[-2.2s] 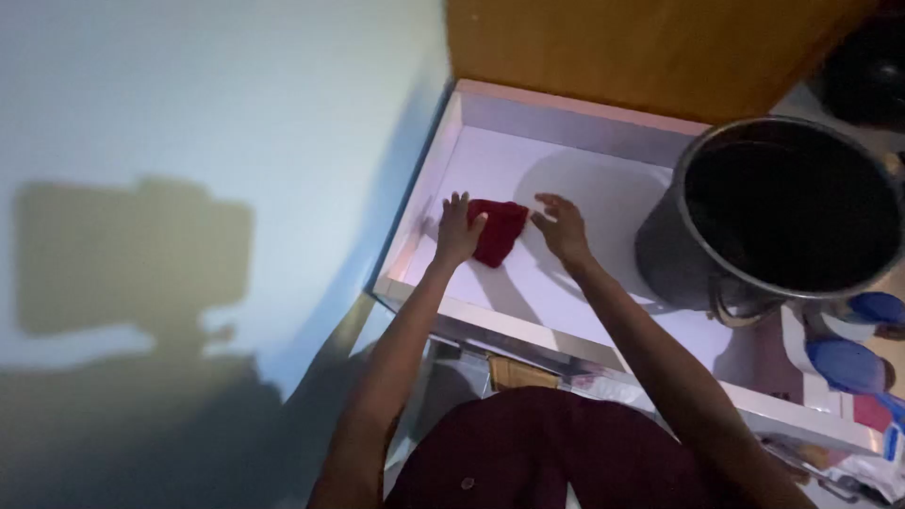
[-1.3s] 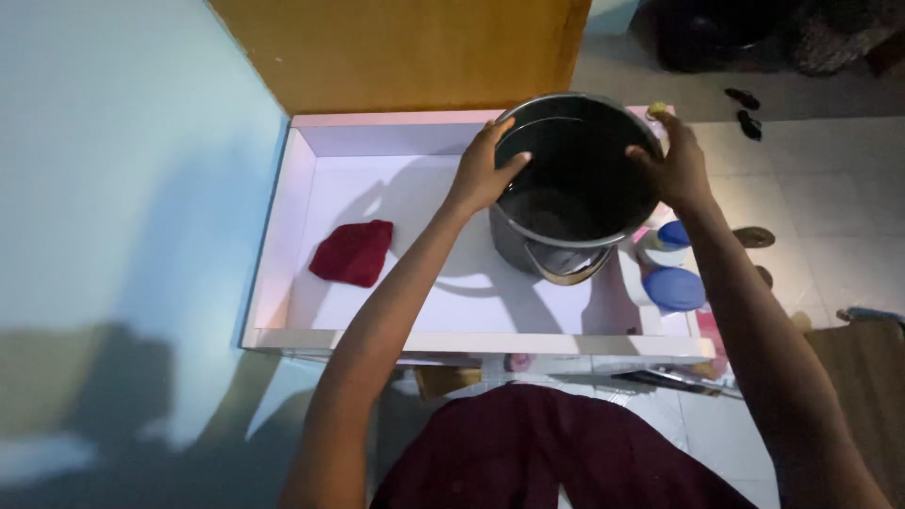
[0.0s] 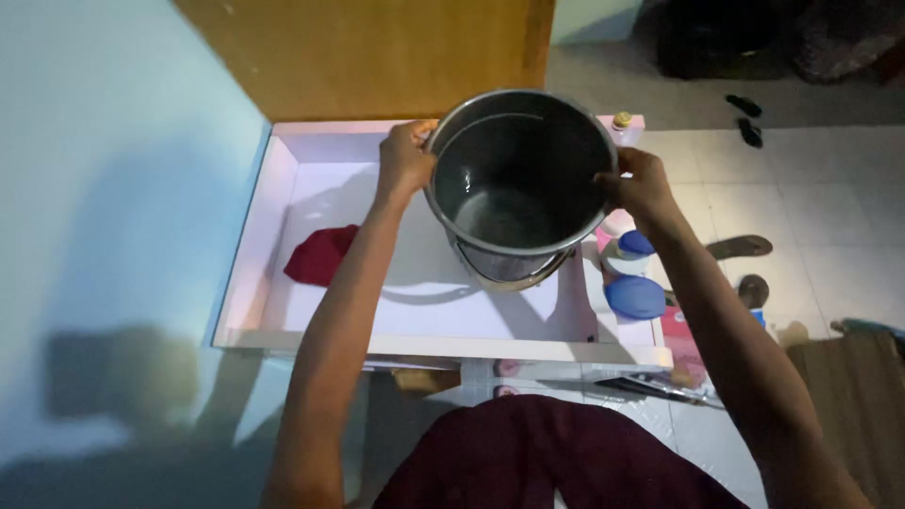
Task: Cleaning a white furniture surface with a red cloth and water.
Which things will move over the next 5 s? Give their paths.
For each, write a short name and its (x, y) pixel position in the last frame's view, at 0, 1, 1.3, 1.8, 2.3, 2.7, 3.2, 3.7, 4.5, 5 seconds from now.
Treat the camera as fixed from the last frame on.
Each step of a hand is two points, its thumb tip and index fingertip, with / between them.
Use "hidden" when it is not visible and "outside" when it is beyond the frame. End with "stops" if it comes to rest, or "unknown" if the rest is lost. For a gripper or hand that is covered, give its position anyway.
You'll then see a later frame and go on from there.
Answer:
dark gray plastic bucket: (519, 181) (819, 301) outside outside outside outside outside (819, 495) (786, 491) (778, 487)
left hand: (435, 147)/(437, 121) (712, 140)/(715, 140) (860, 297)/(881, 290) outside (896, 445)/(899, 428) (886, 448)/(886, 435) (852, 459)/(856, 441) (816, 451)/(827, 443) (797, 461)/(817, 433) outside
right hand: (601, 181)/(598, 170) outside outside outside outside outside outside outside outside outside

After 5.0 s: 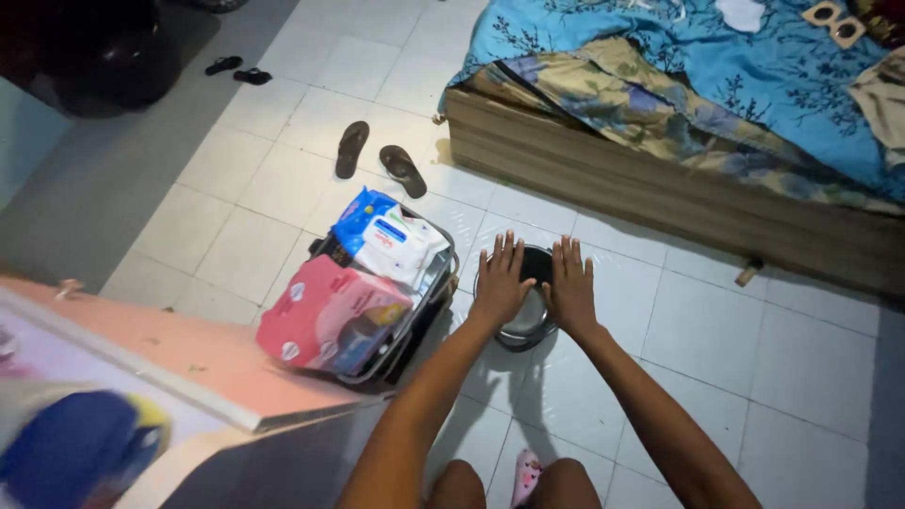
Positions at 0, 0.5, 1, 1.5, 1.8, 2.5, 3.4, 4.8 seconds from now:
left hand: (535, 282)/(519, 240) (524, 223)/(499, 169) (406, 216)/(350, 166) (142, 391)/(14, 381) outside outside outside outside
right hand: (543, 286)/(557, 244) (525, 226)/(535, 168) (408, 217)/(394, 146) (189, 350)/(101, 292) outside outside outside outside

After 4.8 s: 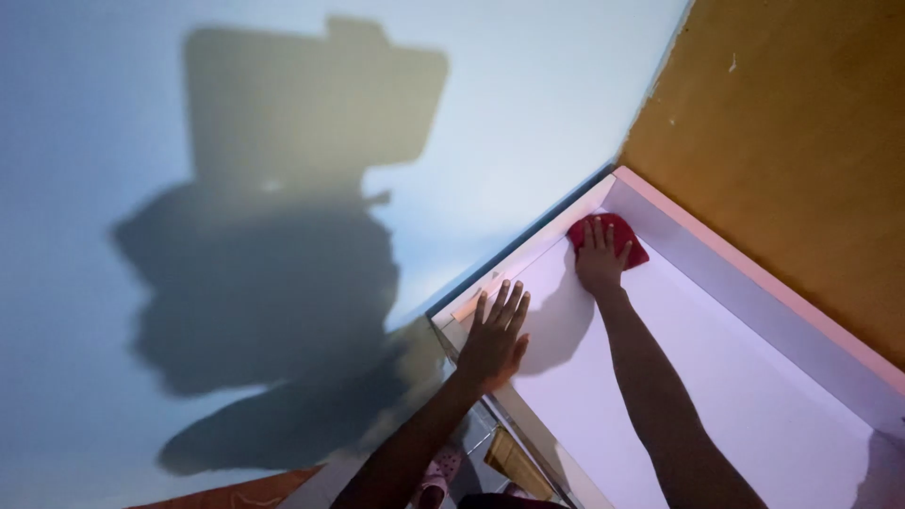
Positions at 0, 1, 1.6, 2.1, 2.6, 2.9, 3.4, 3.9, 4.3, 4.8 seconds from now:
red cloth: (608, 239) (549, 361) (638, 264) (579, 278) (545, 353) (564, 393) (572, 377) (529, 334) (497, 303) (503, 305)
left hand: (529, 338)/(525, 294) (532, 336)/(532, 295) (530, 337)/(529, 297) (533, 334)/(532, 295) (533, 337)/(532, 302) (529, 347)/(531, 306) (557, 358)/(558, 337) (492, 312)/(475, 274) (494, 326)/(481, 282) (490, 324)/(493, 268)
right hand: (579, 246)/(585, 220) (530, 398)/(518, 367) (603, 272)/(616, 243) (551, 291)/(557, 262) (532, 362)/(525, 352) (572, 388)/(560, 373) (618, 366)/(601, 346) (476, 340)/(476, 311) (485, 325)/(490, 288) (496, 317)/(493, 295)

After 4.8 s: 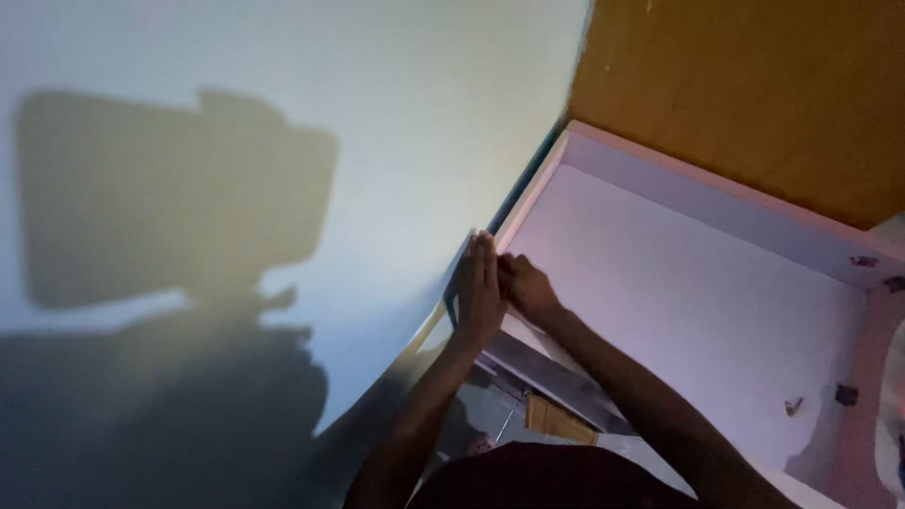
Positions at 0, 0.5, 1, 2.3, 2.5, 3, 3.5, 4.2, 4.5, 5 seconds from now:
red cloth: (502, 271) (524, 213) (507, 246) (526, 200) (533, 181) (547, 128) (594, 161) (676, 191) (610, 165) (578, 149)
left hand: (500, 290)/(486, 236) (499, 284)/(499, 235) (513, 277)/(495, 234) (509, 283)/(497, 242) (504, 286)/(493, 245) (507, 289)/(491, 242) (509, 288)/(498, 245) (541, 259)/(544, 212) (541, 257)/(539, 212) (540, 249)/(534, 210)
right hand: (499, 285)/(491, 265) (527, 226)/(524, 194) (507, 271)/(499, 244) (531, 206)/(525, 179) (537, 192)/(533, 161) (554, 126)/(555, 104) (591, 167)/(590, 149) (666, 190)/(677, 163) (600, 165)/(600, 150) (554, 151)/(558, 123)

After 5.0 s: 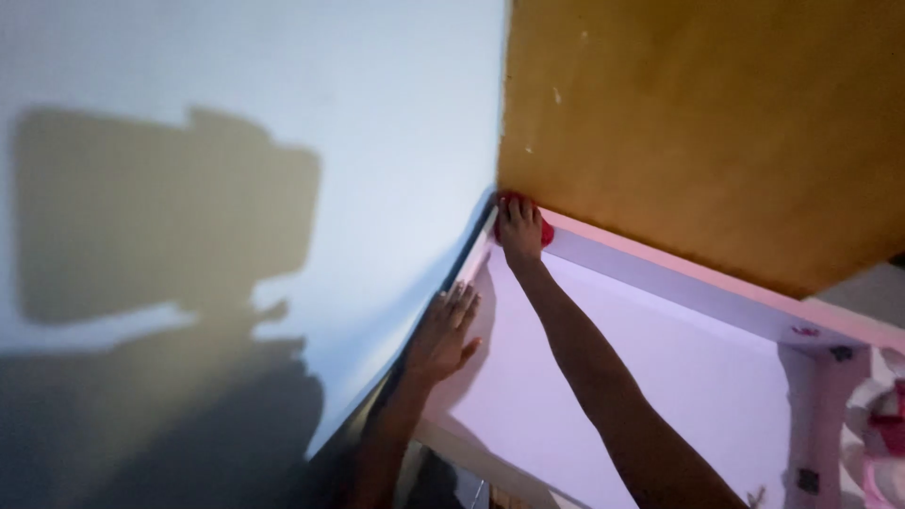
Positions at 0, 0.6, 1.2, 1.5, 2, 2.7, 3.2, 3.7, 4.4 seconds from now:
red cloth: (525, 222) (684, 294) (779, 339) (700, 304) (545, 243) (483, 229) (461, 282) (439, 367) (400, 419)
left hand: (482, 337)/(475, 296) (482, 346)/(482, 297) (482, 348)/(483, 302) (483, 348)/(481, 300) (480, 349)/(476, 302) (476, 339)/(473, 295) (465, 325)/(454, 276) (439, 339)/(428, 291) (422, 359)/(414, 310)
right hand: (501, 224)/(503, 197) (667, 289)/(678, 263) (750, 320)/(782, 301) (685, 282)/(707, 269) (530, 234)/(537, 215) (482, 237)/(474, 219) (459, 297)/(450, 269) (433, 358)/(426, 340) (396, 414)/(397, 401)

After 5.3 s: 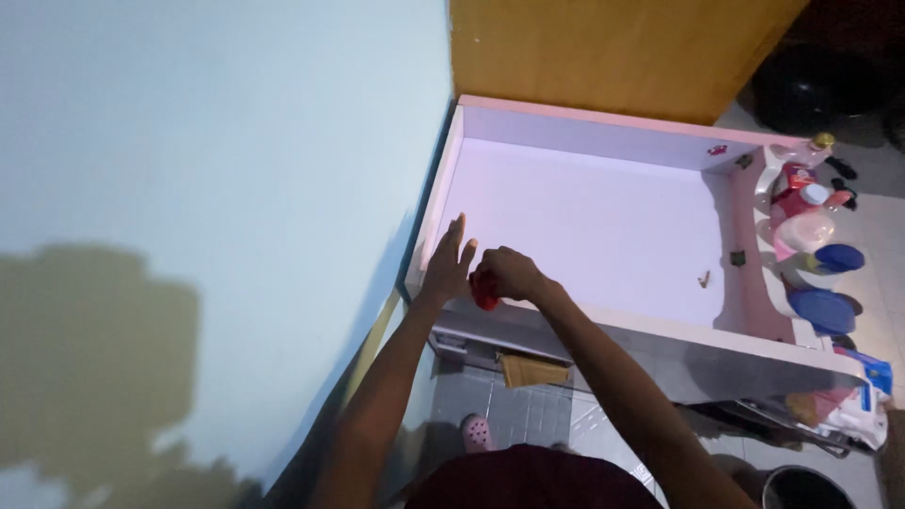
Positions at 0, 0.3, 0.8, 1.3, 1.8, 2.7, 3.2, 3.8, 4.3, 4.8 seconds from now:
red cloth: (485, 287) (491, 293) (529, 311) (582, 323) (543, 330) (692, 372) (641, 409) (634, 376) (611, 348) (532, 338)
left hand: (475, 243)/(460, 213) (486, 255)/(474, 229) (513, 274)/(482, 245) (520, 281)/(490, 249) (528, 294)/(505, 260) (583, 337)/(570, 291) (618, 397)/(617, 356) (576, 370)/(598, 345) (539, 339)/(543, 308) (540, 322)/(539, 286)
right hand: (485, 286)/(479, 277) (493, 294)/(493, 282) (532, 313)/(522, 298) (591, 326)/(578, 309) (548, 325)/(535, 314) (688, 384)/(682, 364) (689, 403)/(661, 382) (634, 377)/(658, 370) (612, 356)/(653, 348) (528, 333)/(549, 315)

